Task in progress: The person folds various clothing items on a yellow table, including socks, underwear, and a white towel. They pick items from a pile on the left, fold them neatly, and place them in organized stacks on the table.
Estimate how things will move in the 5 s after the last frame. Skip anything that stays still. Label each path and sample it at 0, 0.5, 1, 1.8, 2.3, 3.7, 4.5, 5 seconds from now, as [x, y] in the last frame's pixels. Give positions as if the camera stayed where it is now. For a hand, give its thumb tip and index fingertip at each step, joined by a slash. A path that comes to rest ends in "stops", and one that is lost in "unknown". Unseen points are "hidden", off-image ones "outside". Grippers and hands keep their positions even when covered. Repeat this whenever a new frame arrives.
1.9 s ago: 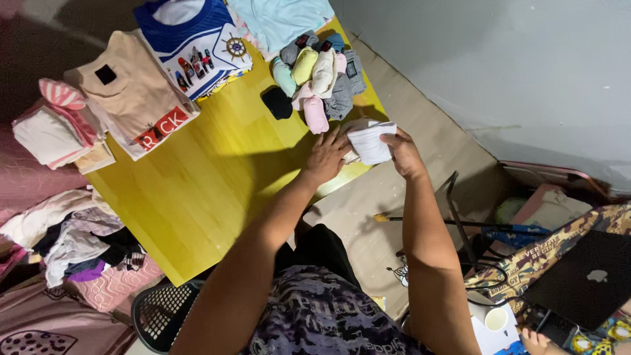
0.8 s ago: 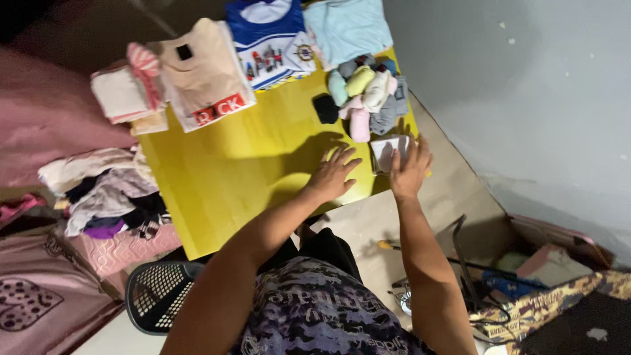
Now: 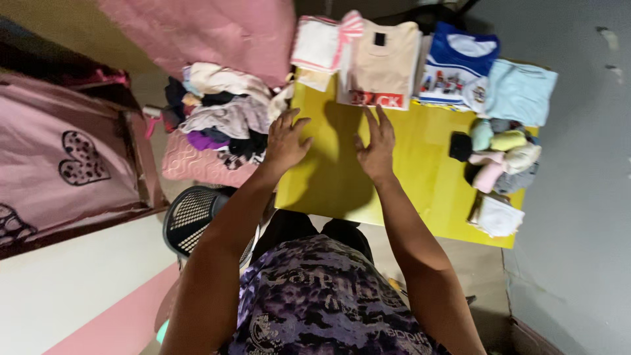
white underwear briefs: [280, 103] [280, 103] [286, 94] [298, 104] [348, 117] [383, 148] [398, 145] [408, 156]
left hand: [312, 141]/[309, 119] [285, 125]/[279, 109] [290, 107]/[289, 99] [289, 83]/[299, 74] [335, 106]/[337, 105] [367, 151]/[369, 149] [361, 142]/[369, 147] [377, 152]/[377, 130]
right hand: [358, 139]/[368, 109] [311, 132]/[313, 104] [313, 130]/[314, 112] [313, 101]/[319, 85] [367, 117]/[378, 120] [407, 129]/[394, 126] [425, 127]/[408, 127] [447, 138]/[430, 128]

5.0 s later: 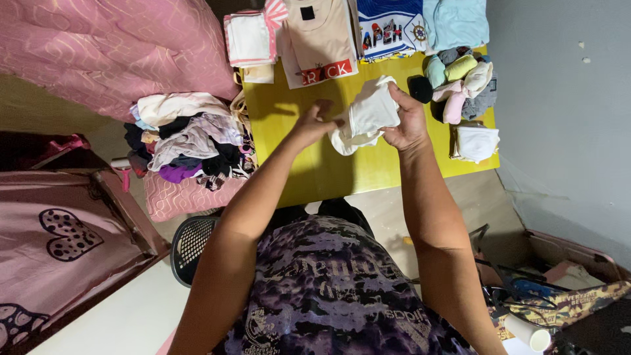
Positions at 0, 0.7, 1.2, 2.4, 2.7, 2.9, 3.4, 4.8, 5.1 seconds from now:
white underwear briefs: [367, 116] [357, 117] [345, 122] [328, 105] [334, 113] [339, 110] [324, 112] [328, 122] [322, 132]
left hand: [339, 124]/[331, 103] [331, 104]/[340, 107] [300, 136]/[301, 134] [333, 144]/[332, 138] [312, 148]/[307, 144] [299, 137]/[290, 137] [294, 129]/[286, 103] [298, 108]/[300, 105] [295, 99]/[293, 91]
right hand: [394, 85]/[376, 81] [371, 118]/[363, 113] [375, 130]/[378, 122] [333, 129]/[336, 110] [367, 108]/[370, 102] [385, 107]/[390, 93] [370, 122]/[376, 98] [351, 122]/[346, 118] [350, 130]/[338, 132]

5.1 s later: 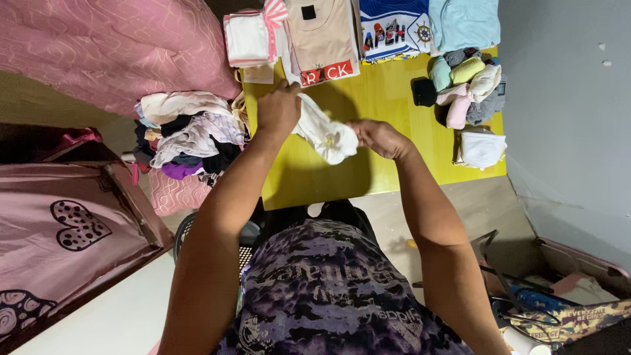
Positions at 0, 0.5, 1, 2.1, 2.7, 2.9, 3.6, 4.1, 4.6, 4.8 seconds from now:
white underwear briefs: [325, 131] [332, 120] [330, 122] [332, 116] [329, 136] [331, 137] [323, 121] [334, 88] [324, 108] [328, 132]
left hand: [298, 97]/[297, 89] [295, 111]/[296, 107] [290, 107]/[284, 104] [306, 130]/[303, 128] [297, 147]/[295, 144] [296, 143]/[297, 134] [287, 98]/[279, 98] [279, 77]/[271, 69] [280, 120]/[278, 108] [286, 155]/[289, 145]
right hand: [353, 130]/[341, 131] [368, 112]/[372, 109] [367, 110]/[348, 109] [358, 86]/[363, 79] [333, 164]/[340, 160] [330, 176]/[339, 174] [363, 139]/[369, 139] [389, 85]/[398, 84] [376, 119]/[382, 116] [371, 154]/[378, 148]

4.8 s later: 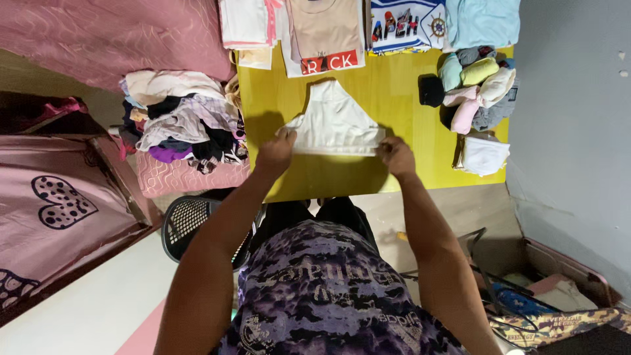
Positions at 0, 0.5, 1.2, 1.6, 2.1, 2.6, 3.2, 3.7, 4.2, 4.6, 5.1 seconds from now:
white underwear briefs: [332, 124] [333, 130] [339, 80] [328, 118] [327, 135] [326, 122] [323, 115] [325, 104] [326, 102] [328, 105] [331, 107]
left hand: [287, 145]/[291, 136] [300, 134]/[299, 129] [273, 59]/[273, 49] [287, 141]/[285, 139] [291, 168]/[290, 159] [285, 132]/[280, 130] [286, 135]/[286, 127] [285, 102]/[279, 100] [311, 123]/[307, 101] [307, 114]/[304, 99] [319, 105]/[316, 98]
right hand: [374, 150]/[382, 145] [366, 144]/[369, 138] [413, 79]/[413, 76] [381, 148]/[377, 140] [367, 168]/[371, 158] [370, 132]/[377, 133] [366, 134]/[366, 127] [369, 106]/[377, 94] [330, 131]/[323, 108] [326, 138]/[323, 110] [319, 137]/[325, 108]

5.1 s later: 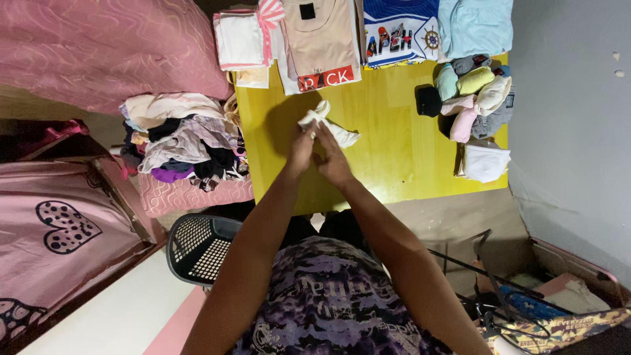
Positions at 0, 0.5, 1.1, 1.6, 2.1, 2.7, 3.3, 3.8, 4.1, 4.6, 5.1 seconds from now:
white underwear briefs: [325, 124] [327, 113] [330, 123] [316, 137] [319, 137] [321, 140] [322, 144] [332, 142] [318, 142] [322, 156] [318, 145]
left hand: [314, 122]/[311, 115] [311, 125]/[314, 119] [312, 143]/[301, 131] [314, 158]/[313, 134] [308, 147]/[313, 131] [313, 152]/[315, 135] [313, 159]/[311, 150] [329, 164]/[324, 162] [309, 144]/[323, 141] [316, 159]/[324, 157] [307, 144]/[320, 143]
right hand: [315, 155]/[319, 126] [328, 136]/[332, 118] [332, 143]/[332, 134] [332, 150]/[324, 144] [321, 154]/[318, 146] [320, 163]/[322, 151] [325, 159]/[334, 155] [325, 157]/[341, 155] [324, 159]/[330, 155] [320, 166]/[325, 154] [324, 165]/[321, 145]

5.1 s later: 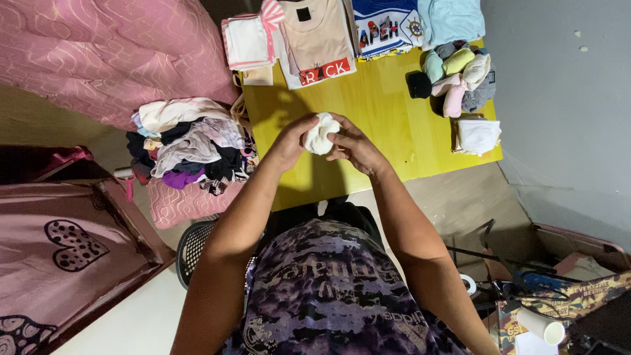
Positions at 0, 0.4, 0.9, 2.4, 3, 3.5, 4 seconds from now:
white underwear briefs: [320, 134] [335, 131] [338, 124] [408, 61] stops
left hand: [313, 119]/[324, 120] [337, 133]/[335, 119] [337, 131]/[335, 115] [351, 135]/[343, 130] [248, 144]/[245, 140] [208, 148]/[191, 138] [179, 134]/[170, 124]
right hand: [331, 137]/[326, 121] [333, 132]/[335, 118] [347, 119]/[342, 112] [413, 65]/[404, 69] [318, 109]/[312, 104] [258, 133]/[258, 128] [250, 127]/[250, 121]

